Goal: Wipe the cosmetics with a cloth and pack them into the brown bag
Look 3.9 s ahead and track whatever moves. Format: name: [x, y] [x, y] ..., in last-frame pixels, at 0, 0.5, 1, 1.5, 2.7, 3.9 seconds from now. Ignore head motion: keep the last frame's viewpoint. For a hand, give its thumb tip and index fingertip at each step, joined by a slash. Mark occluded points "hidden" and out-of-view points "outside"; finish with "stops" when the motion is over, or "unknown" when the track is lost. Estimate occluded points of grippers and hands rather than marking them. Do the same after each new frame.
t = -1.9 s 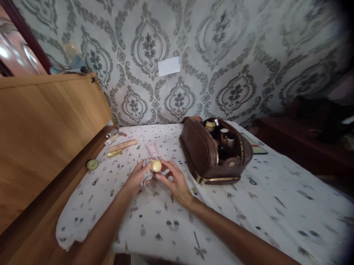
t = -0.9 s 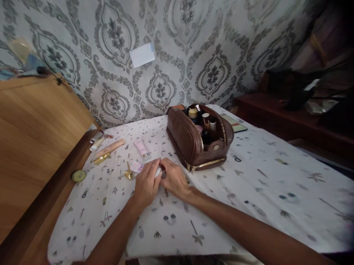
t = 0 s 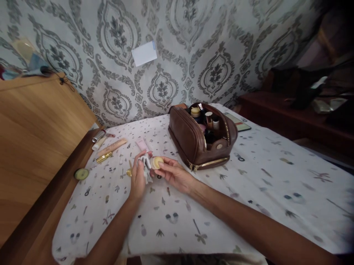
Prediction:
pale grey wiping cloth: [147, 166] [149, 165] [152, 167] [149, 166] [152, 166] [151, 173]
left hand: [143, 160]/[149, 153] [148, 164]/[150, 154] [156, 168]/[155, 156] [151, 165]/[151, 157] [154, 167]/[155, 159] [143, 159]/[152, 161]
right hand: [158, 164]/[155, 161] [159, 162]/[158, 160] [158, 161]/[159, 165] [156, 163]/[156, 166] [159, 157]/[157, 169] [157, 170]/[158, 161]

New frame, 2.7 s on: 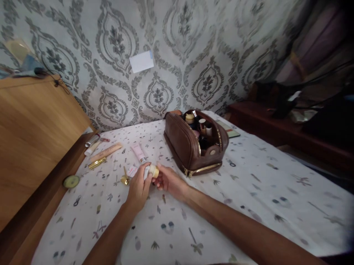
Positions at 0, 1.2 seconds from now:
pale grey wiping cloth: [147, 172] [146, 180]
left hand: [149, 173]/[150, 165] [138, 165]/[147, 167]
right hand: [154, 163]/[152, 176] [152, 176]/[154, 167]

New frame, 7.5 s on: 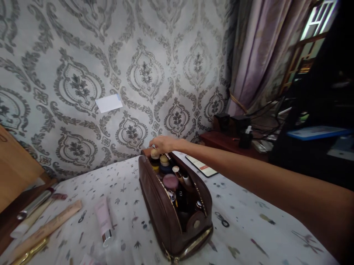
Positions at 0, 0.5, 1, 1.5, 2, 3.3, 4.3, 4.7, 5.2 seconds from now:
round green jar: hidden outside outside hidden hidden [134, 242] [135, 243] [135, 241] [136, 246]
right hand: [155, 155]/[150, 149] [144, 154]/[150, 157] [73, 247]/[78, 249] outside outside outside outside outside outside

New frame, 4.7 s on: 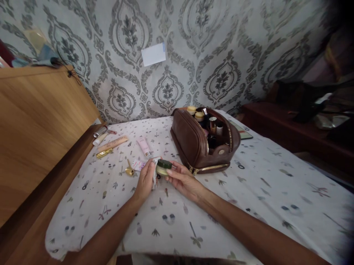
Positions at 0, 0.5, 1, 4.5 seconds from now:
round green jar: [164, 167] [164, 169] [165, 166] [203, 113]
right hand: [165, 172]/[164, 163] [168, 167]/[162, 160] [169, 165]/[164, 165] [205, 116]/[201, 109]

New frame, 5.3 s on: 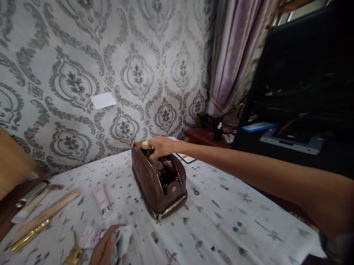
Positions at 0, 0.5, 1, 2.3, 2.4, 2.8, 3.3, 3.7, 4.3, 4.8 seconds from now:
pale grey wiping cloth: hidden hidden hidden [143, 228] [144, 228] [148, 231] stops

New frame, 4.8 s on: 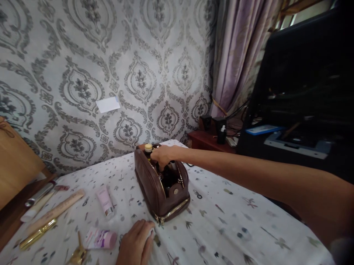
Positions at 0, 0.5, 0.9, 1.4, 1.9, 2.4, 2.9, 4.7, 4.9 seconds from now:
right hand: [162, 172]/[157, 164] [163, 172]/[157, 165] [160, 167]/[157, 162] [159, 166]/[157, 161] [163, 170]/[157, 162] [163, 170]/[159, 165] [163, 168]/[157, 161] [147, 150]/[144, 148] [151, 155]/[149, 154]

